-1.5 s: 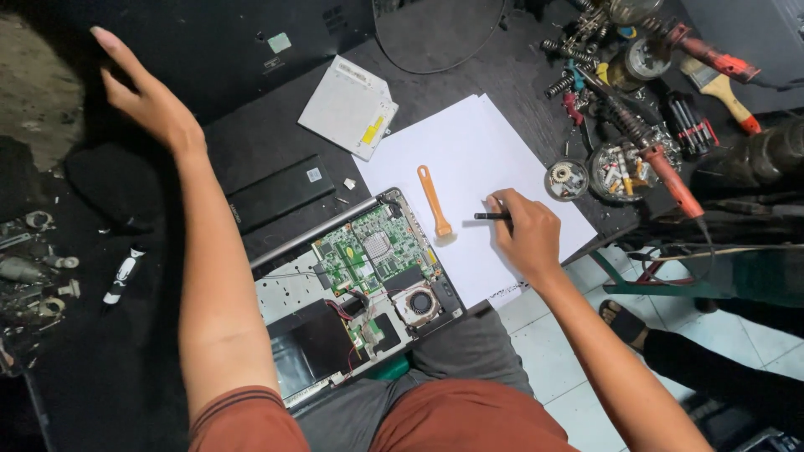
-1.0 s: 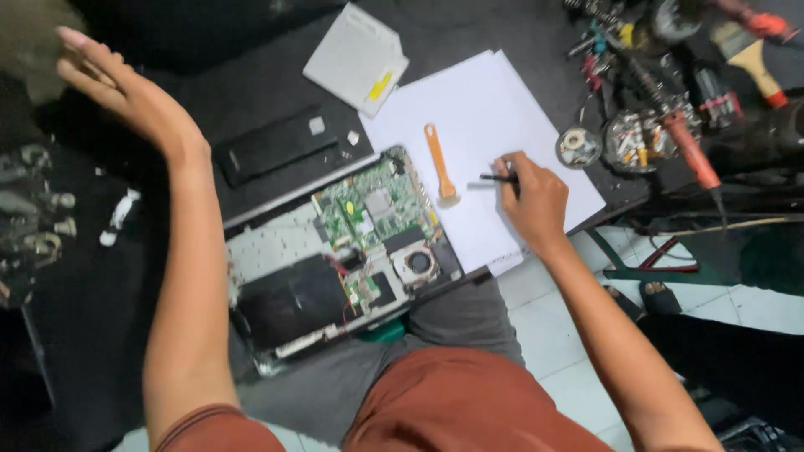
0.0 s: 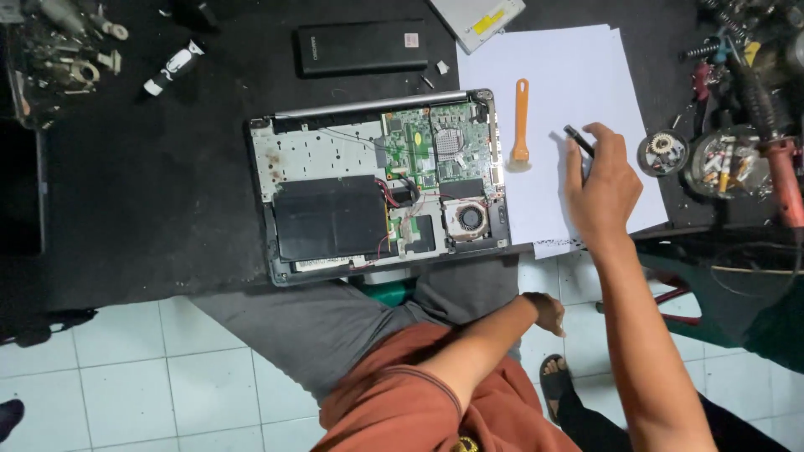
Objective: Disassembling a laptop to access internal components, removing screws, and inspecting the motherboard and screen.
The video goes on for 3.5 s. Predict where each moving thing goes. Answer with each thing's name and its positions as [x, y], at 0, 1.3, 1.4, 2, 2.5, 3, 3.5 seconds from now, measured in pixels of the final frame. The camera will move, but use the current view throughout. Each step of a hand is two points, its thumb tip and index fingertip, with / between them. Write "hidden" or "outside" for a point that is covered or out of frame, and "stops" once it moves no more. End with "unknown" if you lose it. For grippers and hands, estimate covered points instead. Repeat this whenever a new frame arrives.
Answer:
black precision screwdriver: [590, 149] [575, 155] stops
left hand: [569, 336]/[557, 324] [551, 323]/[538, 311] [552, 318]/[538, 308] [556, 314]/[541, 307] stops
right hand: [574, 144]/[588, 130] [450, 143]/[450, 130] [432, 166]/[435, 145] [445, 192]/[433, 190] [449, 196]/[433, 198] [442, 199]/[434, 198] [442, 199]/[434, 200]

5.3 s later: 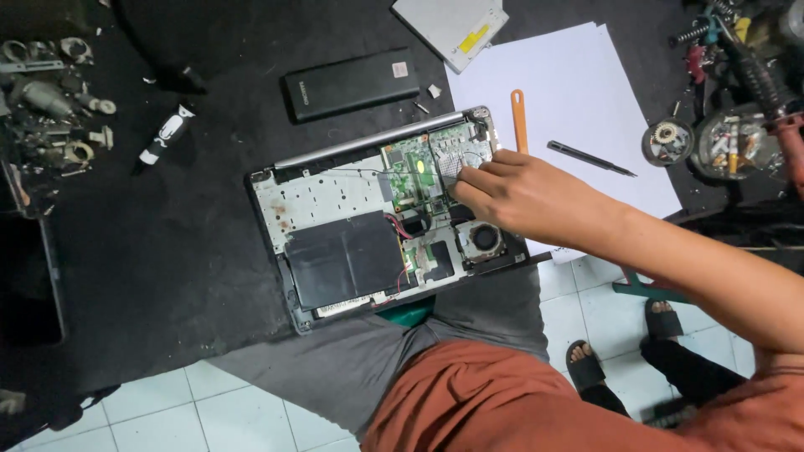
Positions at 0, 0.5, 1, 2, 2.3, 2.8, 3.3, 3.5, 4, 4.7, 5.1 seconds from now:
flat black laptop battery with red wires: [344, 259] [344, 259] [344, 259] [344, 259] [344, 259] [344, 259] [344, 259] [344, 259] [351, 252] [322, 12] outside
right hand: [479, 199]/[466, 192] [450, 206]/[450, 202] [458, 192]/[460, 190] [450, 105]/[429, 102] [430, 171]/[431, 168] [412, 205]/[418, 203] [412, 205]/[416, 205] [413, 204]/[416, 204] [408, 213]/[420, 208] [448, 206]/[448, 211] [448, 203]/[446, 209]

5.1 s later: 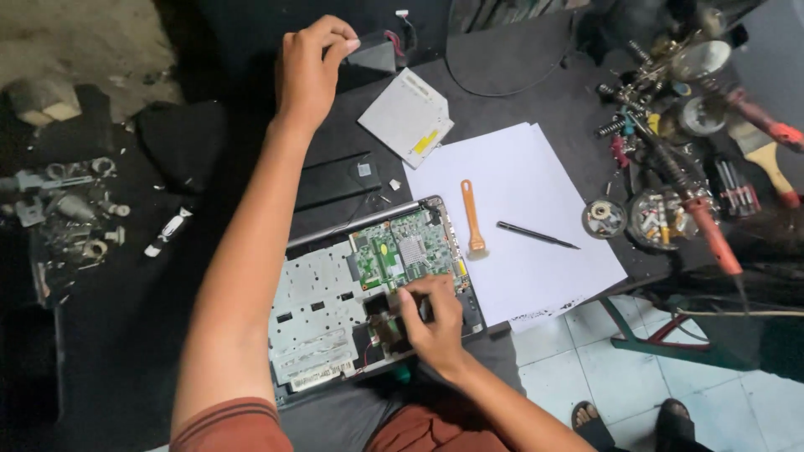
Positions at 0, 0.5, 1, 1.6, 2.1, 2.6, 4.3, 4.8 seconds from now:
laptop with exposed motherboard: [361, 299] [361, 299] [361, 299] [361, 299] [361, 299] [361, 299] [349, 244] [360, 307]
left hand: [352, 39]/[352, 45] [342, 49]/[337, 48] [298, 378]/[273, 347] [292, 426]/[258, 398] [253, 431]/[257, 401] [265, 433]/[275, 418] [405, 379]/[411, 340] outside
right hand: [401, 292]/[402, 296] [400, 294]/[400, 297] [402, 354]/[403, 353] [473, 342]/[483, 313] [473, 350]/[488, 314] [483, 332]/[460, 322] unknown

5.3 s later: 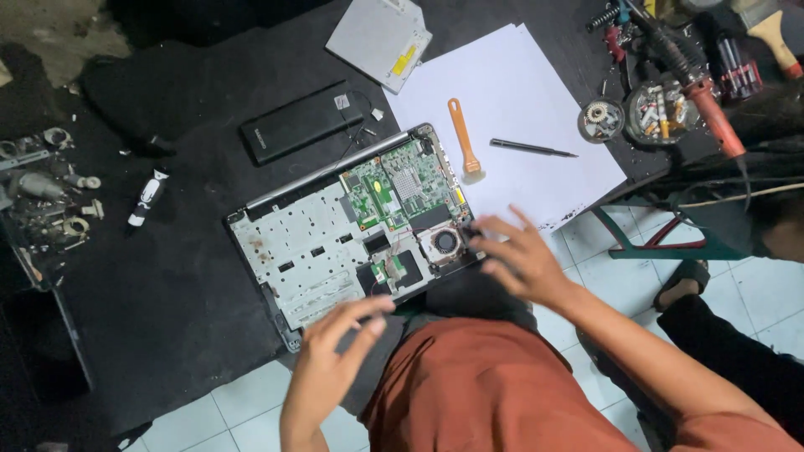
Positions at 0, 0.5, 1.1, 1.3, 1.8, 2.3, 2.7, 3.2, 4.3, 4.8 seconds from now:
black precision screwdriver: [533, 148] [525, 140] [454, 86] [441, 95] [440, 101] [439, 101] [439, 90] [440, 94] [443, 107] [441, 114]
left hand: [378, 321]/[390, 303] [372, 163]/[377, 150] [390, 142]/[394, 130] [390, 141]/[393, 131] [391, 144]/[393, 131] [390, 143]/[392, 131] [390, 143]/[392, 132] [389, 148]/[394, 131] [390, 140]/[393, 134] [391, 138]/[392, 135]
right hand: [489, 259]/[477, 239] [537, 149]/[542, 139] [447, 108]/[497, 47] [436, 113]/[479, 60] [434, 116]/[476, 74] [432, 112]/[475, 73] [436, 100]/[473, 58] [435, 102]/[463, 71] [465, 104]/[459, 111] [451, 114]/[450, 112]

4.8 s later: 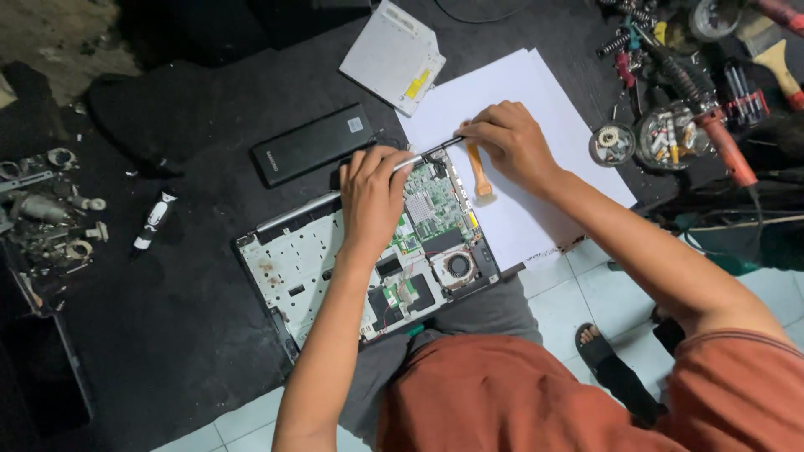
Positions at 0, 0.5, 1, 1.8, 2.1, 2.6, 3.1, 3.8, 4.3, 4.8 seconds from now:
black precision screwdriver: [460, 138] [495, 121] [508, 192] [219, 290] [204, 275] [208, 256] [207, 252] [212, 247] [213, 248] [189, 255]
left hand: [410, 163]/[410, 159] [377, 152]/[369, 140] [329, 149]/[328, 138] [232, 283]/[236, 260] [220, 276]/[225, 258] [215, 259]/[221, 248] [217, 253]/[227, 242] [218, 248]/[229, 238] [221, 245]/[229, 231] [185, 259]/[190, 246]
right hand: [467, 135]/[465, 134] [497, 122]/[495, 117] [508, 196]/[501, 191] [328, 236]/[310, 226] [300, 186]/[306, 189] [296, 183]/[302, 187] [295, 183]/[298, 187] [296, 181]/[294, 183] [298, 172]/[291, 175] [295, 174]/[290, 168]

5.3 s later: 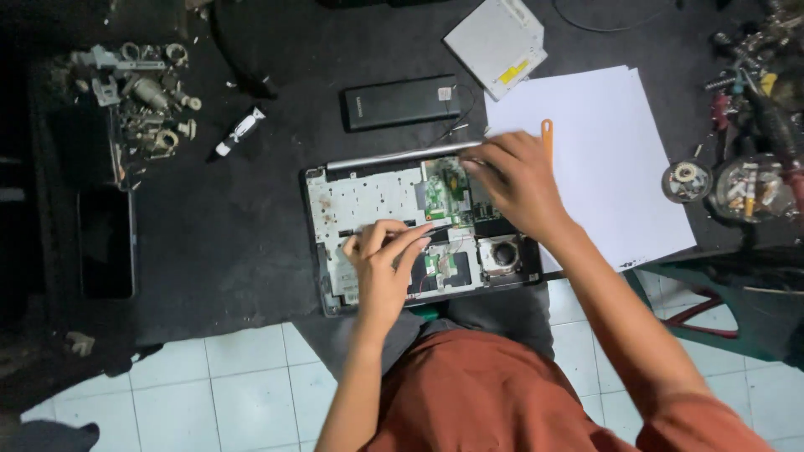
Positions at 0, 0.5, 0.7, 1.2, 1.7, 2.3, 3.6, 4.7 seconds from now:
black precision screwdriver: [408, 240] [423, 228] [417, 236] [417, 236] [417, 236] [417, 236] [524, 191] [590, 166]
left hand: [421, 240]/[428, 229] [420, 230]/[429, 224] [394, 223]/[396, 212] [352, 178]/[329, 162] [349, 180]/[332, 167] [341, 180]/[330, 164] [394, 207]/[396, 193] [290, 59]/[269, 48]
right hand: [466, 168]/[467, 164] [555, 193]/[549, 187] [517, 158]/[516, 140] [493, 139]/[494, 136] [490, 138]/[492, 136] [487, 139]/[493, 136] [517, 184]/[513, 166] [599, 171]/[594, 165]

